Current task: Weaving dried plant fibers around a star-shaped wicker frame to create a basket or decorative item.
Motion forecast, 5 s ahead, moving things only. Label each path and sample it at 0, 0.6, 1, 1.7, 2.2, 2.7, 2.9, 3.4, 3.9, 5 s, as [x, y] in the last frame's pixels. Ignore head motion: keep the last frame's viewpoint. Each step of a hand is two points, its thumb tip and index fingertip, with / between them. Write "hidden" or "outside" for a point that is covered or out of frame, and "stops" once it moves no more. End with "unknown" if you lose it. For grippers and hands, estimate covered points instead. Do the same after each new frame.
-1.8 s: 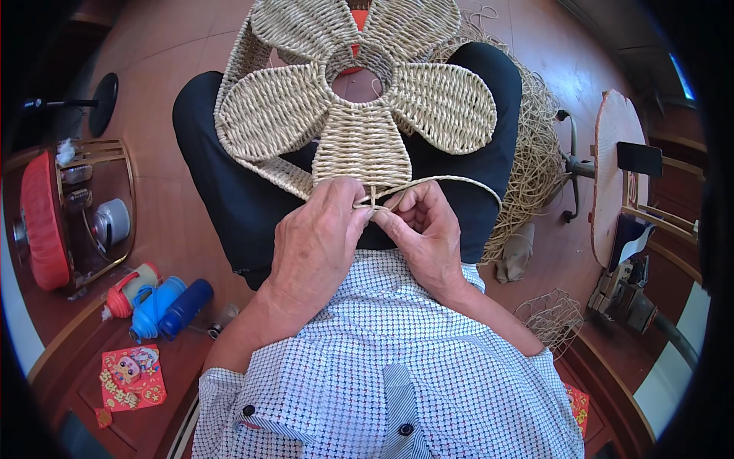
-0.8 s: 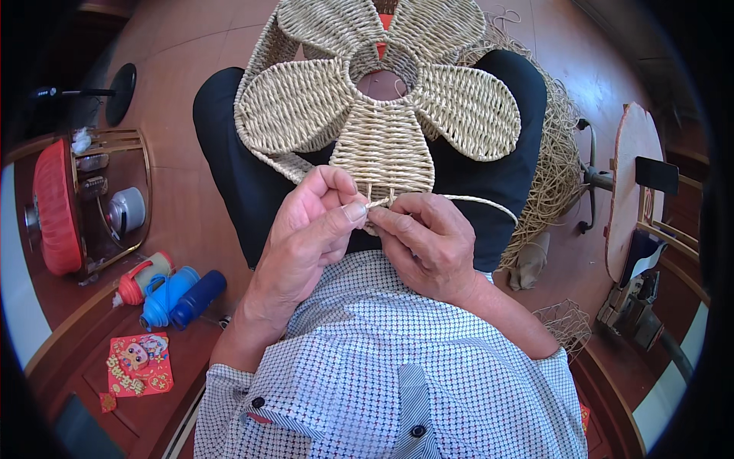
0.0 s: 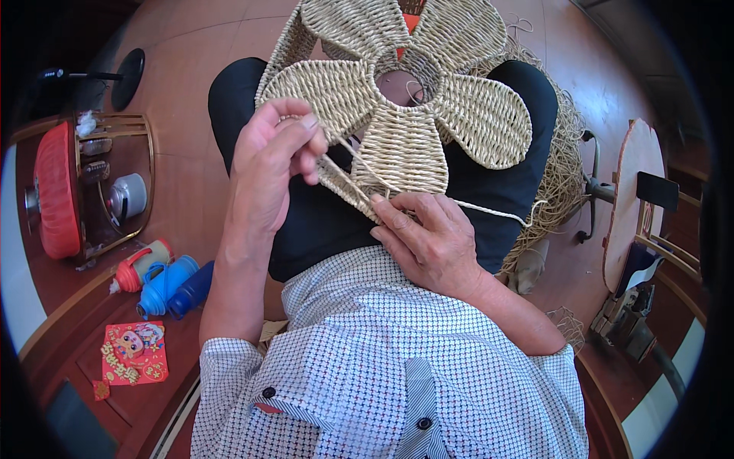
long twisted plant fiber strand: [361, 162] [369, 160] [370, 163] [376, 194] [383, 189] [338, 193] [330, 195] [265, 196] [321, 193] [238, 281]
left hand: [311, 114]/[311, 106] [339, 174]/[325, 165] [354, 186]/[341, 179] [354, 196]/[342, 186] [353, 220]/[344, 205] [279, 201]/[286, 193] [258, 190]/[269, 187] [127, 191]/[133, 199] [280, 192]/[275, 182] [107, 401]/[109, 361]
right hand: [383, 233]/[378, 199] [382, 231]/[377, 203] [381, 230]/[373, 201] [380, 227]/[379, 206] [383, 227]/[385, 208] [381, 227]/[381, 207] [376, 232]/[375, 210] [377, 231]/[374, 210] [377, 229]/[376, 208] [339, 235]/[353, 222]

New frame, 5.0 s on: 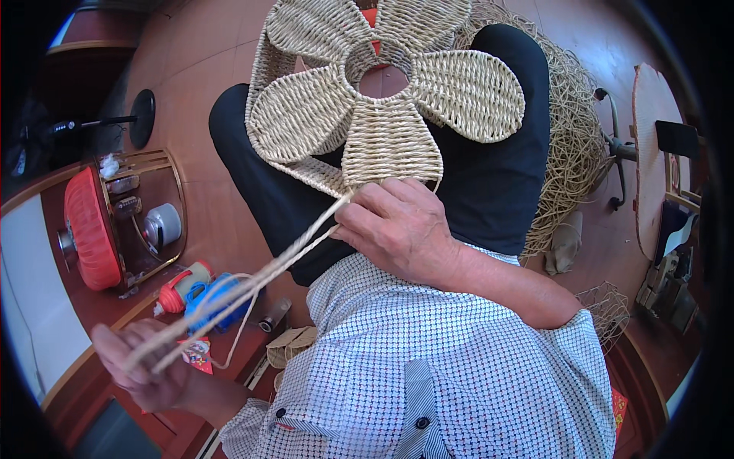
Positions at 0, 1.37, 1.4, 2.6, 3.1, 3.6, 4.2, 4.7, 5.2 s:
long twisted plant fiber strand: [247, 287] [317, 181] [318, 181] [326, 186] [329, 185] [333, 183] [330, 183] [334, 183] [340, 184]
left hand: [133, 393]/[136, 360] [380, 214]/[383, 203] [380, 212]/[385, 205] [381, 216]/[373, 194] [392, 219]/[386, 195] [396, 220]/[389, 196] [397, 218]/[392, 196] [392, 214]/[389, 194] [404, 211]/[402, 189]
right hand: [342, 234]/[352, 220] [428, 203]/[440, 173] [431, 205]/[444, 170] [400, 193]/[404, 161] [408, 189]/[422, 154] [407, 191]/[427, 154] [409, 190]/[422, 163] [417, 190]/[418, 178] [443, 185]/[429, 183]

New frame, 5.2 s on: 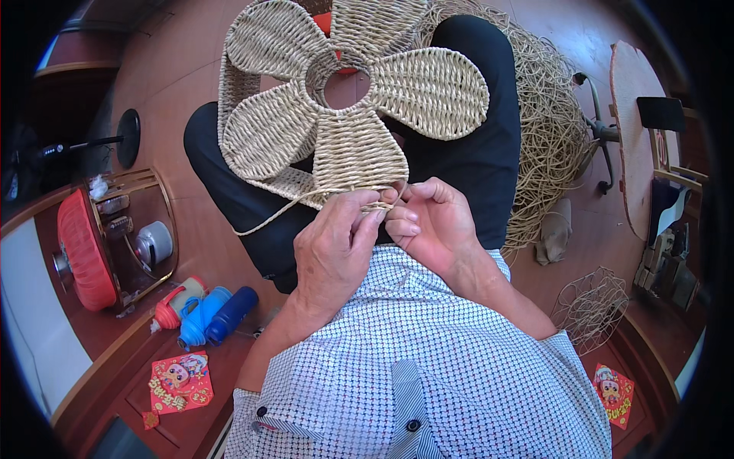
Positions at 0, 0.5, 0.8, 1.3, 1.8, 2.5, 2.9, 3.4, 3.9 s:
long twisted plant fiber strand: [312, 193] [308, 195] [375, 188] [398, 190] [496, 183] [457, 179] [459, 171] [458, 185] [528, 200]
left hand: [377, 214]/[373, 193] [387, 209]/[388, 193] [358, 202]/[356, 192] [341, 207]/[339, 201] [405, 207]/[405, 201] [388, 197]/[385, 192] [390, 206]/[389, 200] [400, 208]/[398, 202] [408, 199]/[398, 196]
right hand: [415, 185]/[402, 184] [409, 180]/[406, 183] [405, 180]/[405, 179] [434, 193]/[437, 191] [598, 187]/[607, 201] [551, 199]/[546, 189] [405, 198]/[396, 170] [497, 199]/[472, 168] [620, 212]/[616, 207]

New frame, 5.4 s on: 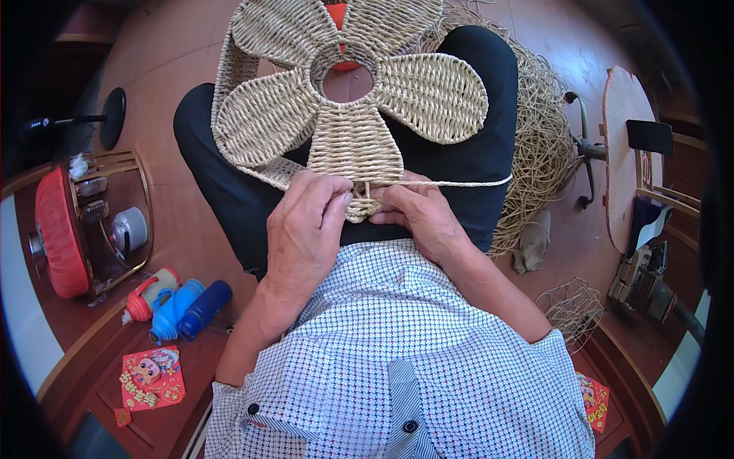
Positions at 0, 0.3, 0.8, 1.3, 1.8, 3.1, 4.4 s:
long twisted plant fiber strand: [447, 184] [446, 186] [428, 183] [312, 179] [328, 158] [345, 188] [317, 192]
left hand: [341, 196]/[343, 184] [352, 198]/[349, 185] [353, 200]/[345, 198] [251, 177]/[254, 164] [295, 123]/[292, 117] [311, 184]/[300, 174] [285, 199]/[294, 177]
right hand: [379, 184]/[365, 183] [377, 190]/[364, 186] [381, 202]/[392, 197] [359, 218]/[350, 199] [347, 223]/[336, 197] [350, 216]/[346, 194] [348, 218]/[348, 201]

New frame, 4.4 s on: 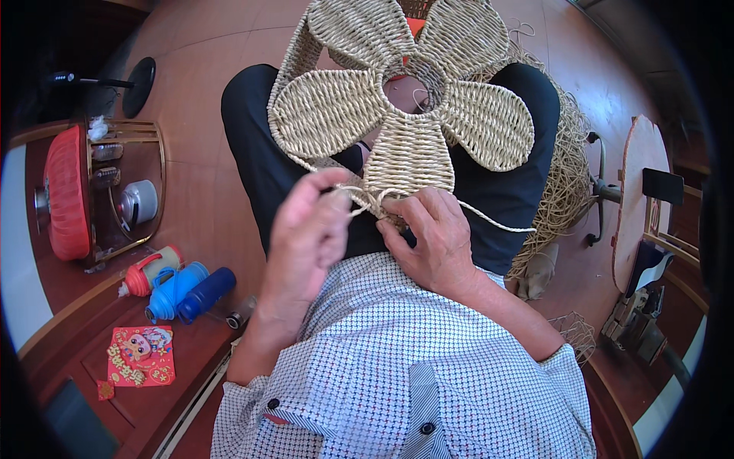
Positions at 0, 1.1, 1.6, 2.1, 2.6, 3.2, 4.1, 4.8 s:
long twisted plant fiber strand: [367, 195] [312, 169] [337, 189] [328, 181] [330, 183] [331, 186] [339, 188] [335, 196]
left hand: [336, 197]/[344, 176] [162, 177]/[169, 165] [369, 222]/[382, 198] [386, 222]/[381, 198] [382, 227]/[377, 199] [380, 226]/[375, 199] [391, 222]/[395, 197] [394, 218]/[393, 197]
right hand: [388, 225]/[393, 208] [393, 194]/[408, 194] [403, 184]/[421, 186] [444, 213]/[456, 186] [401, 198]/[401, 173] [406, 202]/[404, 169] [416, 195]/[427, 171] [418, 196]/[423, 171]

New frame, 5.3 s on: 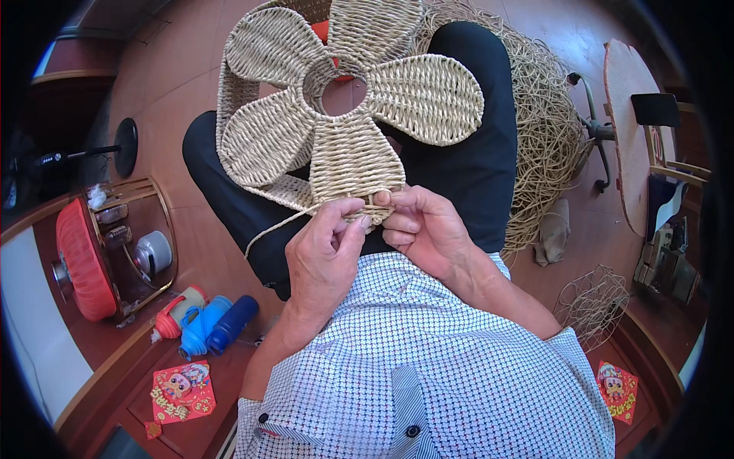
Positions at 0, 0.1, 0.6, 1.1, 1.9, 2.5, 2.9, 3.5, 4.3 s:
long twisted plant fiber strand: [303, 213] [304, 213] [398, 189] [521, 180] [511, 148] [511, 141] [469, 183] [463, 151] [458, 153]
left hand: [362, 220]/[356, 202] [363, 220]/[357, 202] [389, 216]/[388, 202] [403, 208]/[401, 201] [389, 202]/[388, 196] [390, 212]/[387, 201] [406, 206]/[406, 198] [381, 187]/[372, 188] [367, 194]/[360, 191]
right hand: [396, 192]/[390, 190] [402, 189]/[392, 188] [450, 184]/[454, 190] [625, 186]/[627, 195] [418, 208]/[406, 180] [403, 200]/[384, 176] [522, 194]/[514, 170] [564, 179]/[557, 166] [389, 193]/[388, 181]

